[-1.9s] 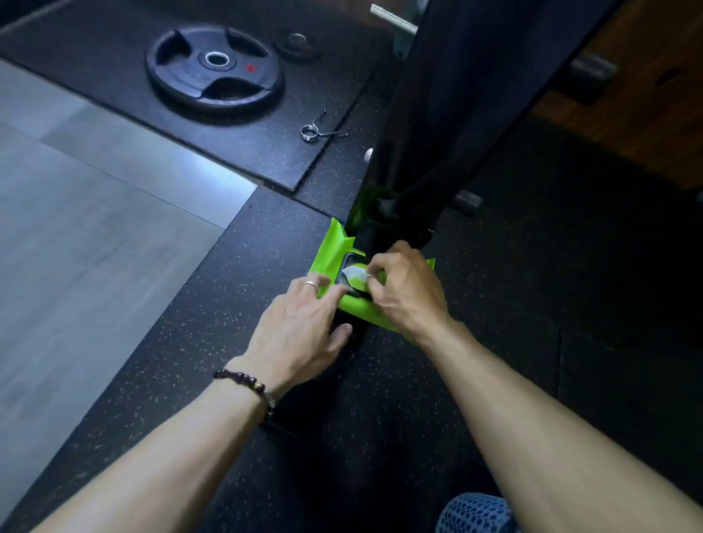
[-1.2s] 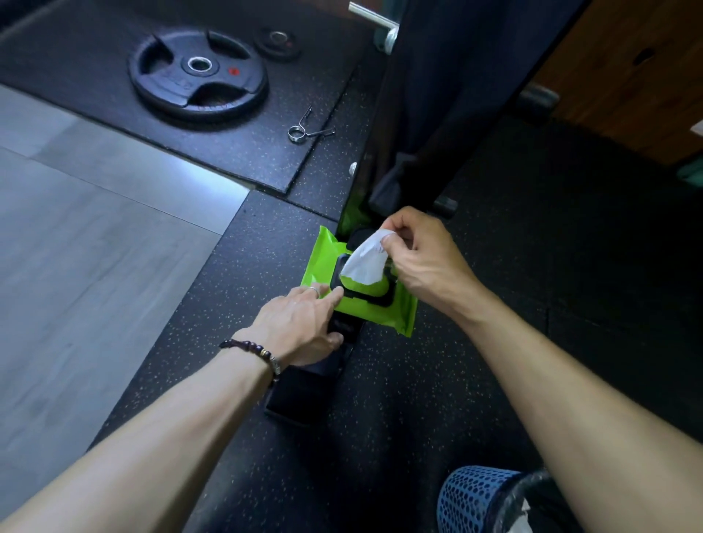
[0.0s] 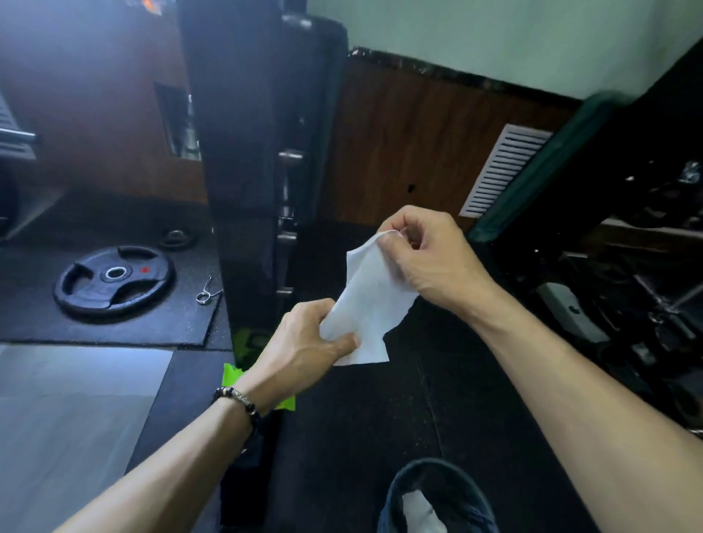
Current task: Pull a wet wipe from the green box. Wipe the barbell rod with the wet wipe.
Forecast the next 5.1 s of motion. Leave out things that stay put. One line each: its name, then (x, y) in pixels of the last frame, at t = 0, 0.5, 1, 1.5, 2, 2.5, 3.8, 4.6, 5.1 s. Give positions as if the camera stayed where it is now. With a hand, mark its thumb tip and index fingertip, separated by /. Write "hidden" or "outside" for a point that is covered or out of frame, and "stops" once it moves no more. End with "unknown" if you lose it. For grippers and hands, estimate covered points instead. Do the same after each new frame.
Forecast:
white wet wipe: (370, 299) outside hidden outside outside outside outside outside outside
left hand: (357, 338)/(346, 334) outside unknown
right hand: (384, 230)/(376, 240) outside unknown

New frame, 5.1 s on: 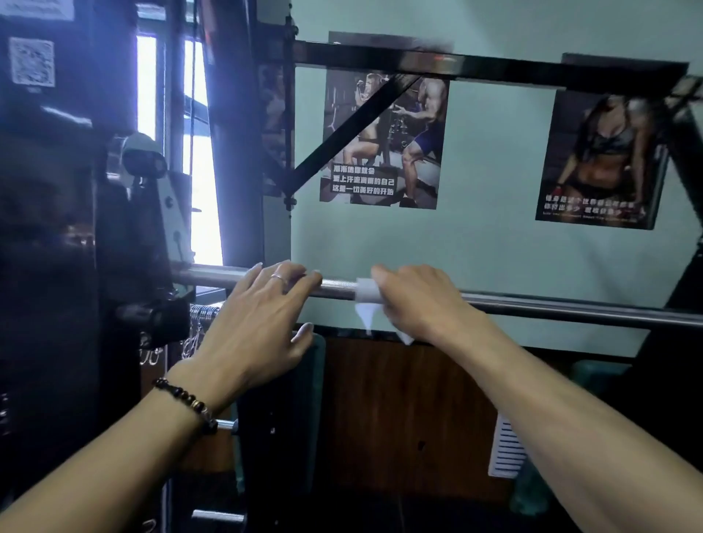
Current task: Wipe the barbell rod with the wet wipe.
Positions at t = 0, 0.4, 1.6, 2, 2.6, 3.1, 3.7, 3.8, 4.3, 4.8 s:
white wet wipe: (373, 300) (434, 302) (532, 321) (534, 313) (632, 322) (653, 322) outside outside outside outside
left hand: (310, 327)/(315, 277) (336, 333)/(345, 284) (460, 344)/(465, 295) (509, 349)/(508, 299) (577, 355)/(575, 304) (622, 348)/(609, 293) (684, 356)/(675, 302) (692, 358)/(685, 305) outside outside
right hand: (399, 295)/(391, 284) (456, 298)/(451, 290) (549, 313)/(550, 300) (567, 316)/(555, 296) (664, 321)/(656, 310) (683, 321)/(670, 303) outside outside outside outside

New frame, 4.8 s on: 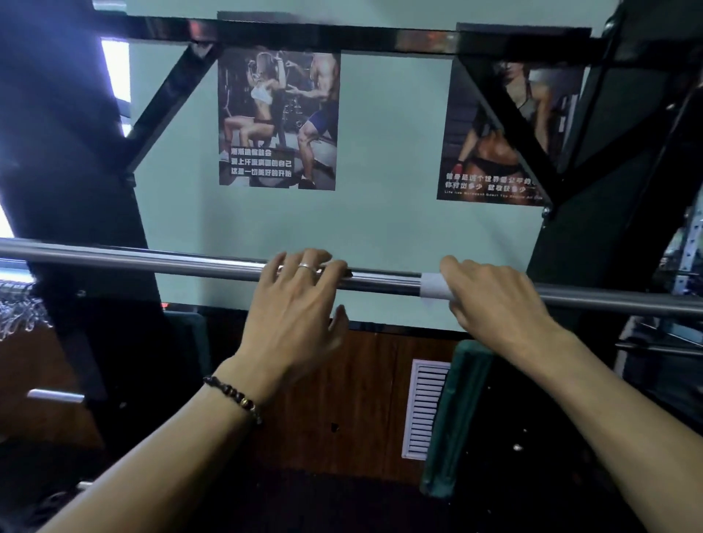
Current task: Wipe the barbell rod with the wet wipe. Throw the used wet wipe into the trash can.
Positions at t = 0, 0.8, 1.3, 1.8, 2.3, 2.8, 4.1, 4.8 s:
white wet wipe: (435, 287) (450, 288) (475, 290) (555, 297) (635, 305) outside outside outside
left hand: (339, 311)/(337, 274) (416, 315)/(414, 270) (436, 323)/(436, 280) (523, 321)/(522, 279) (614, 337)/(614, 293) (668, 343)/(671, 296) (669, 371)/(654, 318) outside
right hand: (455, 291)/(454, 273) (473, 294)/(468, 274) (492, 296)/(495, 279) (570, 303)/(576, 289) (660, 322)/(661, 302) outside outside outside

